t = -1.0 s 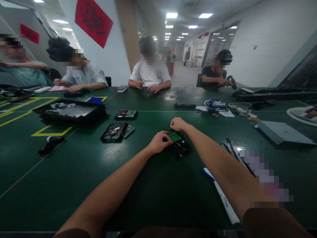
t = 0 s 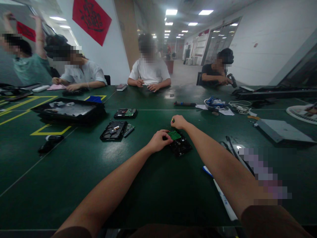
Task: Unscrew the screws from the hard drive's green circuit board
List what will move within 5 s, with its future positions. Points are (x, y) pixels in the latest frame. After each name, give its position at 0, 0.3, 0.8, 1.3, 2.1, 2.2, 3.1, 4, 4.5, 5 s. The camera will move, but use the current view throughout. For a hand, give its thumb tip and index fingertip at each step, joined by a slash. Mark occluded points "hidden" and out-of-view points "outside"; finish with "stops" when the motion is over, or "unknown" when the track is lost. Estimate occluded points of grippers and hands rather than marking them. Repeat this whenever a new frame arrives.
yellow and black screwdriver: (173, 121) (173, 122) (181, 123) (177, 133) (183, 132) (184, 133) (182, 133) (190, 138) (191, 135) (192, 132)
left hand: (172, 140)/(171, 141) (172, 141)/(171, 141) (172, 141)/(171, 141) (172, 141)/(171, 141) (172, 141)/(170, 141) (172, 141)/(170, 141) (172, 141)/(171, 140) (172, 142)/(171, 131) (173, 141)/(170, 132) (168, 143)/(163, 137)
right hand: (172, 124)/(172, 123) (172, 126)/(172, 125) (178, 128)/(178, 127) (176, 137)/(174, 137) (180, 136)/(181, 135) (180, 136)/(182, 135) (175, 136)/(181, 135) (183, 143)/(186, 142) (185, 139)/(187, 138) (185, 134)/(185, 134)

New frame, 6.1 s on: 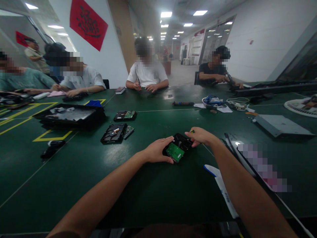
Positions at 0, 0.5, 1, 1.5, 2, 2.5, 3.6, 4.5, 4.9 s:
black hard drive with green circuit board: (178, 147) (178, 140) (179, 137) (178, 137) (179, 137) (179, 137) (178, 135) (179, 131) (173, 130)
yellow and black screwdriver: (193, 132) (199, 120) (196, 122) (197, 122) (197, 122) (196, 122) (193, 120) (197, 119) (197, 119)
left hand: (173, 163)/(176, 137) (183, 154)/(175, 136) (180, 151)/(179, 135) (180, 148)/(179, 136) (180, 148)/(179, 136) (180, 148)/(179, 135) (181, 146)/(178, 134) (182, 140)/(180, 130) (176, 139)/(173, 129)
right hand: (184, 133)/(188, 136) (192, 116)/(194, 117) (191, 120)/(192, 116) (190, 121)/(195, 119) (189, 122)/(194, 114) (192, 124)/(195, 112) (191, 124)/(194, 112) (194, 123)/(198, 112) (193, 123)/(198, 112)

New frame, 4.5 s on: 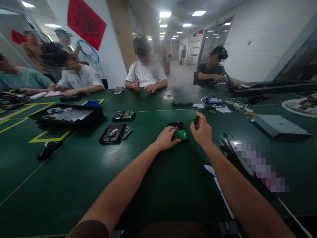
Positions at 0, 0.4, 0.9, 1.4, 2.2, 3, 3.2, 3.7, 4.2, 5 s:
black hard drive with green circuit board: (178, 132) (172, 131) (179, 135) stops
yellow and black screwdriver: (196, 120) (196, 119) (194, 118) (197, 118) (191, 120) (189, 120) (189, 121) (189, 120) (193, 120) (191, 123)
right hand: (193, 123)/(197, 112) (192, 123)/(197, 112) (192, 122)/(196, 110) (194, 122)/(200, 111) (188, 124)/(193, 112) (186, 125)/(191, 112) (186, 126)/(191, 112) (187, 126)/(191, 113) (190, 125)/(195, 112) (187, 128)/(191, 116)

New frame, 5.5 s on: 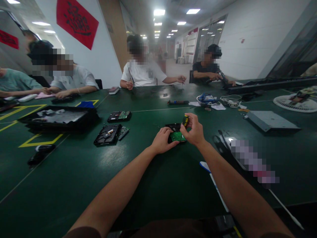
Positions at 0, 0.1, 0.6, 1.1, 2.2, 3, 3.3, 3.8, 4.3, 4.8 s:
right hand: (182, 126)/(185, 114) (182, 126)/(185, 114) (185, 122)/(192, 109) (182, 123)/(187, 111) (181, 124)/(183, 111) (182, 124)/(185, 111) stops

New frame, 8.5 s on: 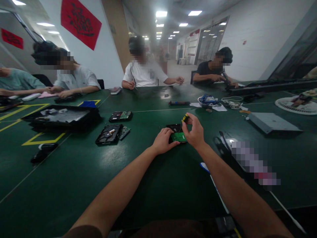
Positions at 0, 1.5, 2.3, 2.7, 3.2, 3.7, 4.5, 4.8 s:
yellow and black screwdriver: (185, 120) (180, 122) stops
right hand: (184, 124)/(187, 113) (181, 114)/(180, 116) (179, 116)/(179, 117) (177, 114)/(178, 118) (175, 112)/(176, 114) (176, 111)/(178, 116) (178, 117)/(179, 119) (179, 117)/(181, 119)

